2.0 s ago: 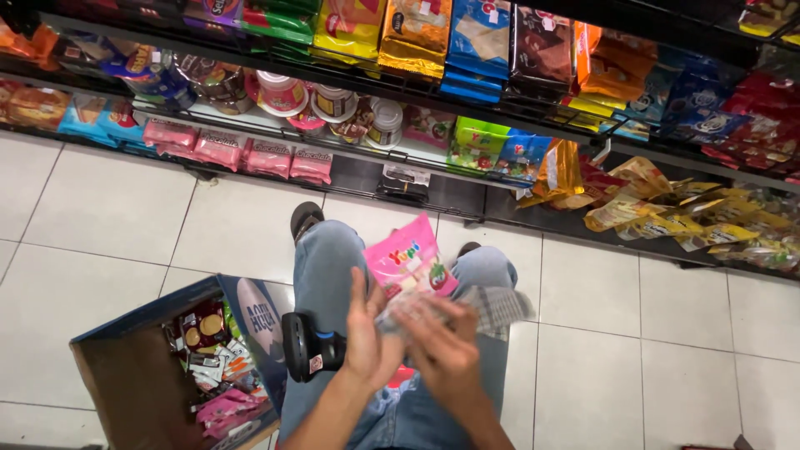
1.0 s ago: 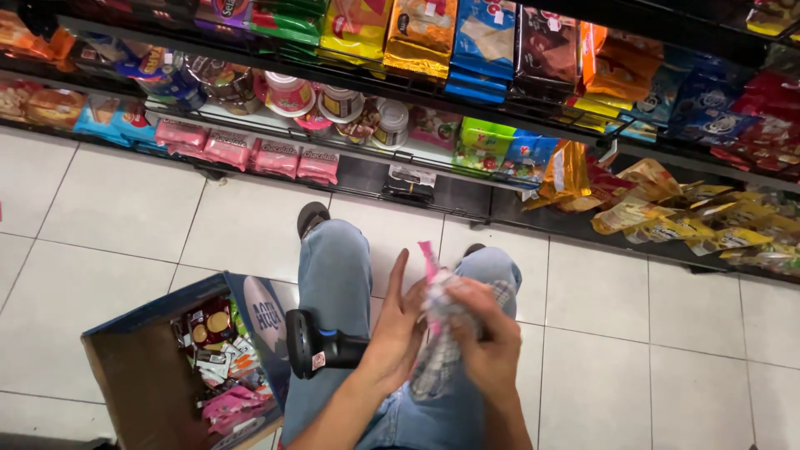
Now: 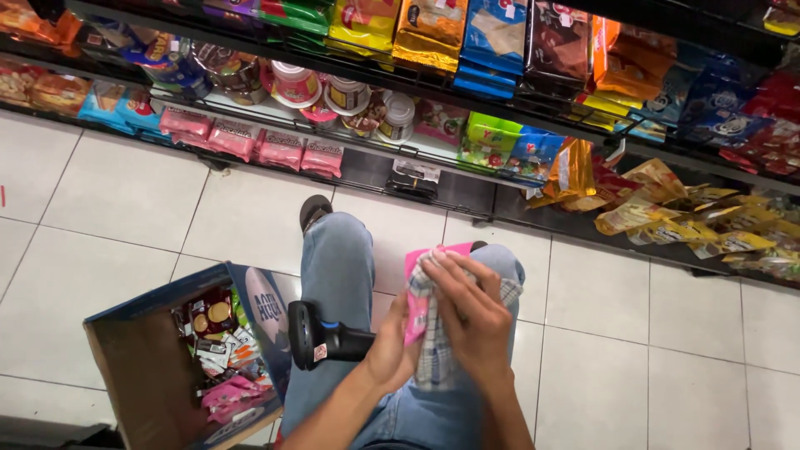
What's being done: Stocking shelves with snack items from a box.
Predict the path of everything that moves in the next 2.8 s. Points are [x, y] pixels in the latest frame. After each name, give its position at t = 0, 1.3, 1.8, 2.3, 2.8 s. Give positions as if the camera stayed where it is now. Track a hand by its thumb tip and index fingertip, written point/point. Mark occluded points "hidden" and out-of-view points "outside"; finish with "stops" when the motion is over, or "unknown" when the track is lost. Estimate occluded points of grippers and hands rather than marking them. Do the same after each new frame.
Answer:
pink Yupi candy packet: [425, 285] [402, 273] [364, 251] [345, 246] [263, 258]
grey checkered cloth: [444, 328] [437, 326] [527, 362] [534, 326] [534, 326]
black barcode scanner: [322, 337] [322, 337] [322, 337] [322, 337] [341, 341]
left hand: [397, 287]/[435, 278] [363, 265]/[412, 250] [331, 248]/[381, 220] [293, 246]/[354, 212] [202, 268]/[286, 217]
right hand: [437, 287]/[428, 261] [448, 302]/[442, 271] [550, 334]/[571, 303] [461, 317]/[472, 275] [351, 378]/[355, 343]

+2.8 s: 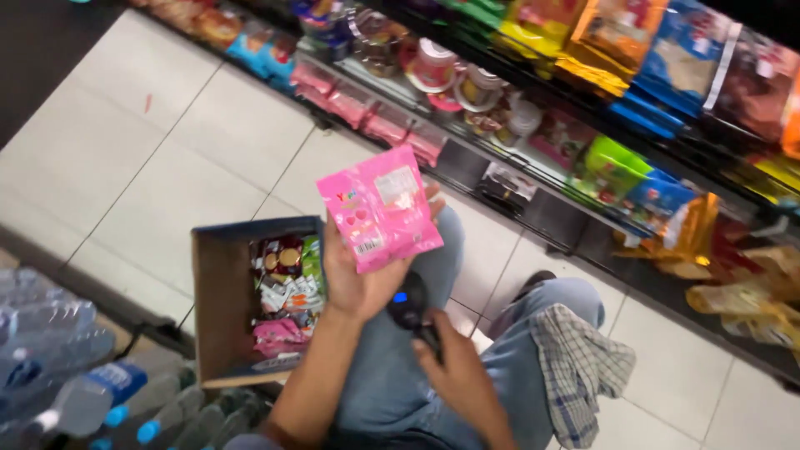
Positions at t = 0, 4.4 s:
pink Yupi candy packet: [379, 209] [558, 157]
left hand: [329, 200]/[407, 176] [564, 193]/[561, 164]
right hand: [412, 349]/[424, 316] [429, 315]/[427, 312]

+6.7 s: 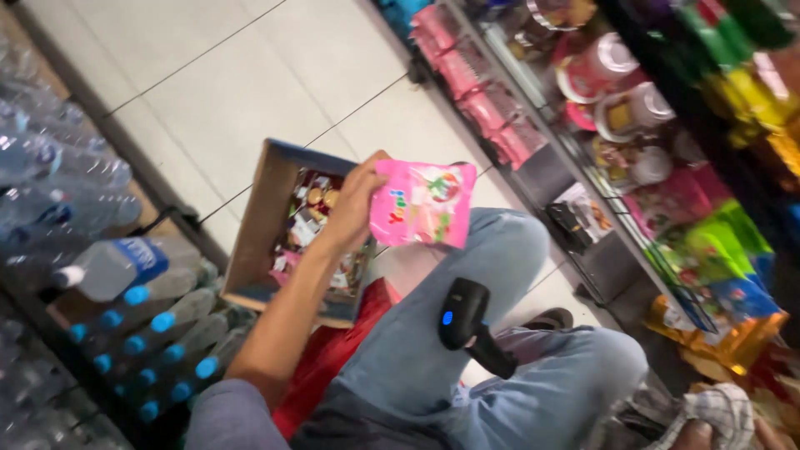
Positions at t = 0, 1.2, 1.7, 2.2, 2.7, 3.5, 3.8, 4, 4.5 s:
pink Yupi candy packet: [421, 204] [596, 308] [591, 306] [600, 308] [601, 313] [577, 324] [606, 361] [599, 329] [590, 331]
grey checkered cloth: [706, 419] [588, 325] [563, 335] [561, 346] [567, 361] [592, 396] [579, 398] [569, 367] [561, 375]
left hand: [387, 181]/[392, 178] [560, 298]/[606, 323] [526, 276]/[583, 316] [536, 259]/[612, 306] [539, 250]/[618, 292] [573, 323]/[582, 307] [609, 356]/[611, 318] [579, 316]/[629, 347] [578, 293]/[636, 307]
right hand: [796, 419]/outside [612, 345]/[645, 329] [557, 351]/[594, 331] [566, 372]/[596, 344] [578, 391]/[610, 368] [636, 380]/[657, 370] [626, 396]/[664, 383] [568, 388]/[602, 366] [574, 401]/[590, 374]

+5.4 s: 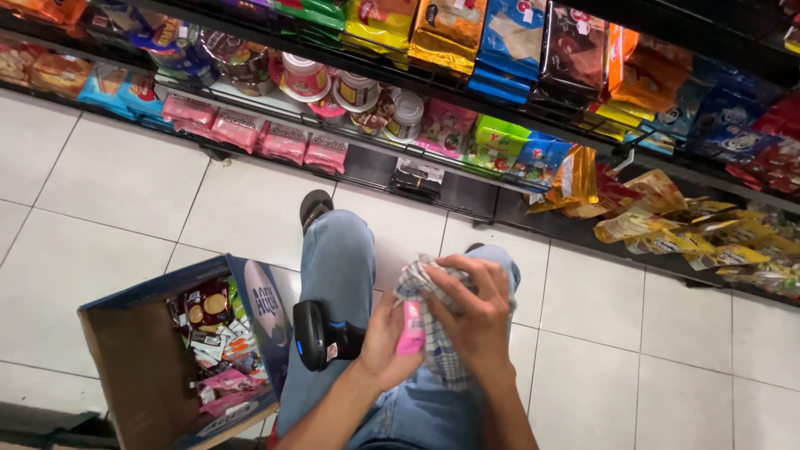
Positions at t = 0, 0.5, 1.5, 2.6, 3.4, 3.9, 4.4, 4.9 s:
pink Yupi candy packet: [411, 325] [424, 317] [425, 295] [299, 253] [255, 276] [254, 273] [243, 273] [294, 219]
grey checkered cloth: [440, 319] [453, 315] [467, 302] [501, 327] stops
black barcode scanner: [322, 336] [322, 336] [322, 336] [322, 336] [314, 354] [322, 346] [323, 345] [356, 351]
left hand: [395, 285]/[439, 283] [385, 274]/[435, 281] [375, 269]/[435, 274] [248, 248]/[273, 206] [200, 281]/[225, 237] [205, 276]/[227, 236] [213, 273]/[245, 239] [284, 233]/[288, 227]
right hand: [427, 295]/[428, 268] [448, 292]/[456, 264] [464, 281]/[473, 252] [363, 374]/[374, 308] [339, 375]/[342, 364] [334, 368]/[339, 362] [345, 370]/[349, 322] [373, 391]/[370, 330]

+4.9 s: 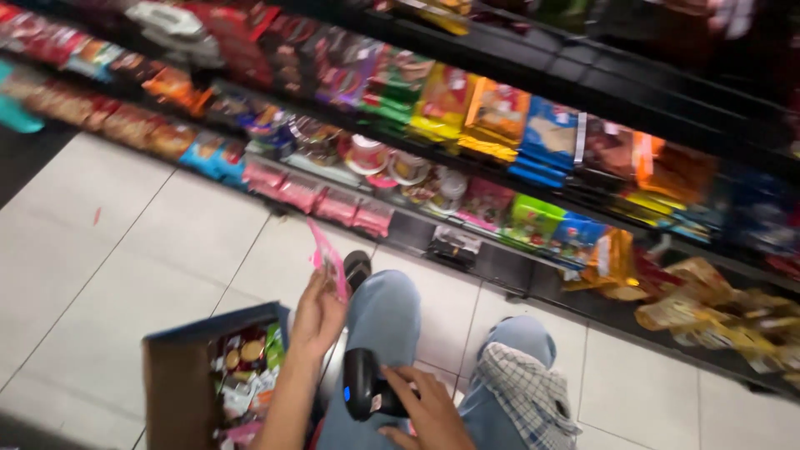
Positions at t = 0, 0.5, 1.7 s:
pink Yupi candy packet: [329, 260] [447, 251] [473, 213]
grey checkered cloth: [530, 394] [531, 417] [488, 381]
black barcode scanner: [372, 386] [374, 412] hidden
left hand: [319, 272]/[323, 267] [436, 263]/[434, 251] [457, 215]/[456, 196]
right hand: [385, 430]/[387, 367] [490, 434]/[507, 402] [480, 388]/[498, 364]

